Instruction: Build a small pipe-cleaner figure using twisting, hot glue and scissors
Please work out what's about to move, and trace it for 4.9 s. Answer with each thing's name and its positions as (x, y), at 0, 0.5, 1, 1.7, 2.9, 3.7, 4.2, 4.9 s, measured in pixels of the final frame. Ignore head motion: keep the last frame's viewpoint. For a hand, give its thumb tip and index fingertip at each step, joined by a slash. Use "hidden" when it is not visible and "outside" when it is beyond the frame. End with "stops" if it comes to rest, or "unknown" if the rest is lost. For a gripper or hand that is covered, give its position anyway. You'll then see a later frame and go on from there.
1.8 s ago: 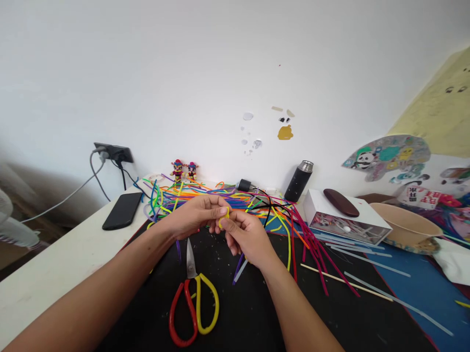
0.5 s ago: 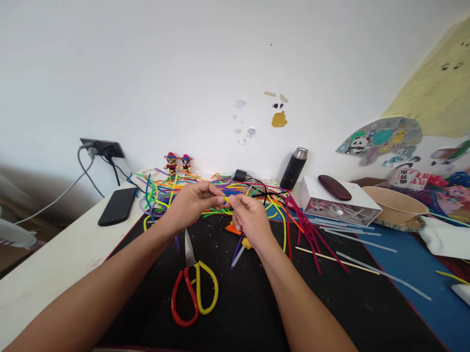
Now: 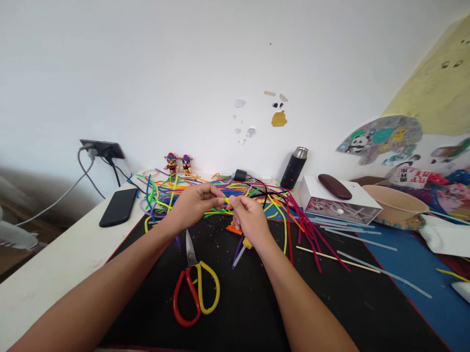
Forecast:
left hand: (230, 202)/(221, 200) (226, 202)/(229, 204) (224, 201)/(227, 206) (226, 202)/(230, 206) (232, 205)/(232, 204) (229, 206)/(228, 210) (220, 203)/(218, 212) (222, 205)/(224, 211)
right hand: (230, 194)/(230, 209) (230, 194)/(232, 212) (228, 199)/(230, 214) (232, 193)/(233, 212) (239, 191)/(242, 211) (233, 196)/(236, 213) stops

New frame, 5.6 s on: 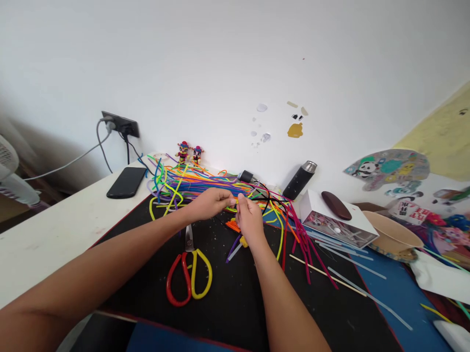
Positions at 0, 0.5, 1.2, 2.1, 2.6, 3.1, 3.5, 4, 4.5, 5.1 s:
short folded yellow pipe cleaner: (235, 200) (235, 201) (235, 201) (231, 202) (234, 225) (233, 223) (233, 211) (232, 211) (233, 216) (236, 219)
left hand: (238, 201)/(227, 208) (228, 201)/(225, 207) (232, 201)/(233, 203) (229, 204)/(225, 204) (232, 225)/(234, 226) (230, 224)/(232, 226) (233, 214)/(228, 216) (232, 215)/(230, 218) (230, 219)/(230, 220) (232, 224)/(237, 222)
right hand: (240, 192)/(239, 211) (237, 192)/(234, 210) (241, 193)/(239, 211) (274, 182)/(264, 199) (269, 183)/(259, 200) (268, 182)/(257, 200) (269, 182)/(258, 200) (267, 183)/(256, 201) (259, 184)/(249, 204) (256, 186)/(246, 205)

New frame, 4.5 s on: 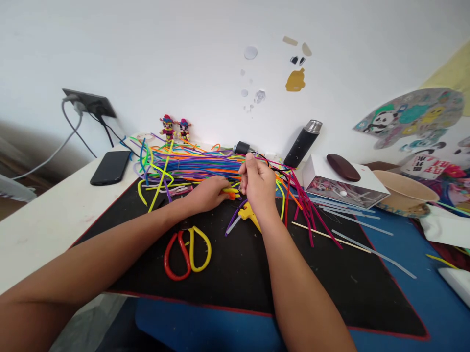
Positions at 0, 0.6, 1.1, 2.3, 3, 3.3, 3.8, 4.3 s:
left hand: (227, 194)/(228, 195) (230, 199)/(235, 195) (234, 198)/(239, 196) (235, 195)/(235, 196) (229, 196)/(233, 196) (228, 194)/(231, 195) (230, 189)/(230, 192) (231, 202)/(232, 195)
right hand: (251, 148)/(242, 174) (247, 151)/(239, 175) (242, 155)/(235, 178) unknown

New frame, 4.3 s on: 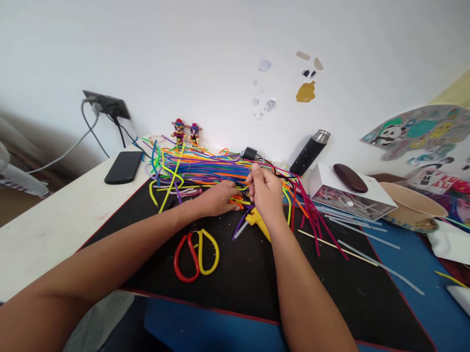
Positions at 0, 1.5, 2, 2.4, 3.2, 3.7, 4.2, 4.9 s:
long orange pipe cleaner: hidden hidden hidden hidden hidden hidden (222, 157) (216, 142)
blue pipe cleaner: hidden hidden (213, 166) (215, 158) (230, 169) hidden hidden hidden
left hand: (238, 206)/(239, 200) (206, 168)/(209, 169) (208, 168)/(208, 170) (207, 163)/(212, 161) (225, 175)/(226, 174) (225, 170)/(225, 173) (223, 163)/(224, 163) (221, 141)/(222, 137)
right hand: (255, 162)/(249, 183) (248, 166)/(243, 187) (244, 168)/(241, 188) (239, 171)/(237, 191) (237, 173)/(235, 192) (231, 177)/(231, 194) (219, 188)/(224, 198) (217, 191)/(221, 200)

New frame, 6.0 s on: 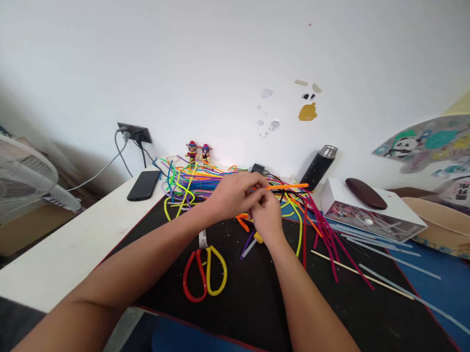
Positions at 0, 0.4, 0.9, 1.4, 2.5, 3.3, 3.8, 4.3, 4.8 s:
long orange pipe cleaner: (266, 189) (261, 183) (259, 181) (259, 183) (231, 189) (229, 194) (230, 189) (240, 188) (238, 184)
left hand: (261, 189)/(265, 189) (261, 207)/(263, 212) (250, 172)/(250, 180) (248, 172)/(243, 182) (242, 176)/(238, 180) (241, 186)/(234, 189) (240, 176)/(230, 181) (248, 177)/(237, 183) (247, 180)/(237, 185)
right hand: (247, 196)/(251, 202) (258, 183)/(259, 193) (264, 180)/(264, 191) (262, 181)/(259, 190) (226, 206)/(230, 215) (221, 214)/(225, 223) (226, 206)/(226, 214) (234, 197)/(236, 204) (237, 192)/(235, 205)

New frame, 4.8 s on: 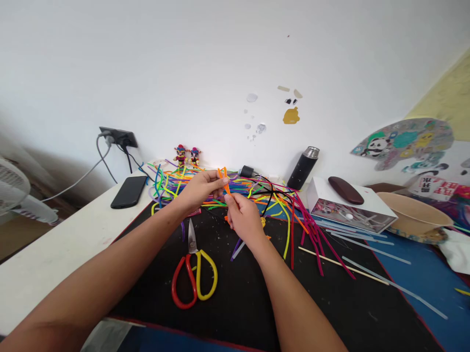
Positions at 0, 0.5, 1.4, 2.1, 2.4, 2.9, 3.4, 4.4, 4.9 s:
long orange pipe cleaner: (226, 187) (224, 188) (218, 183) (217, 183) stops
left hand: (234, 182)/(225, 187) (227, 179)/(224, 183) (212, 162)/(209, 168) (213, 160)/(209, 167) (211, 160)/(209, 166) (211, 160)/(209, 166) (210, 160)/(208, 165) (206, 158)/(208, 165) (203, 164)/(208, 166)

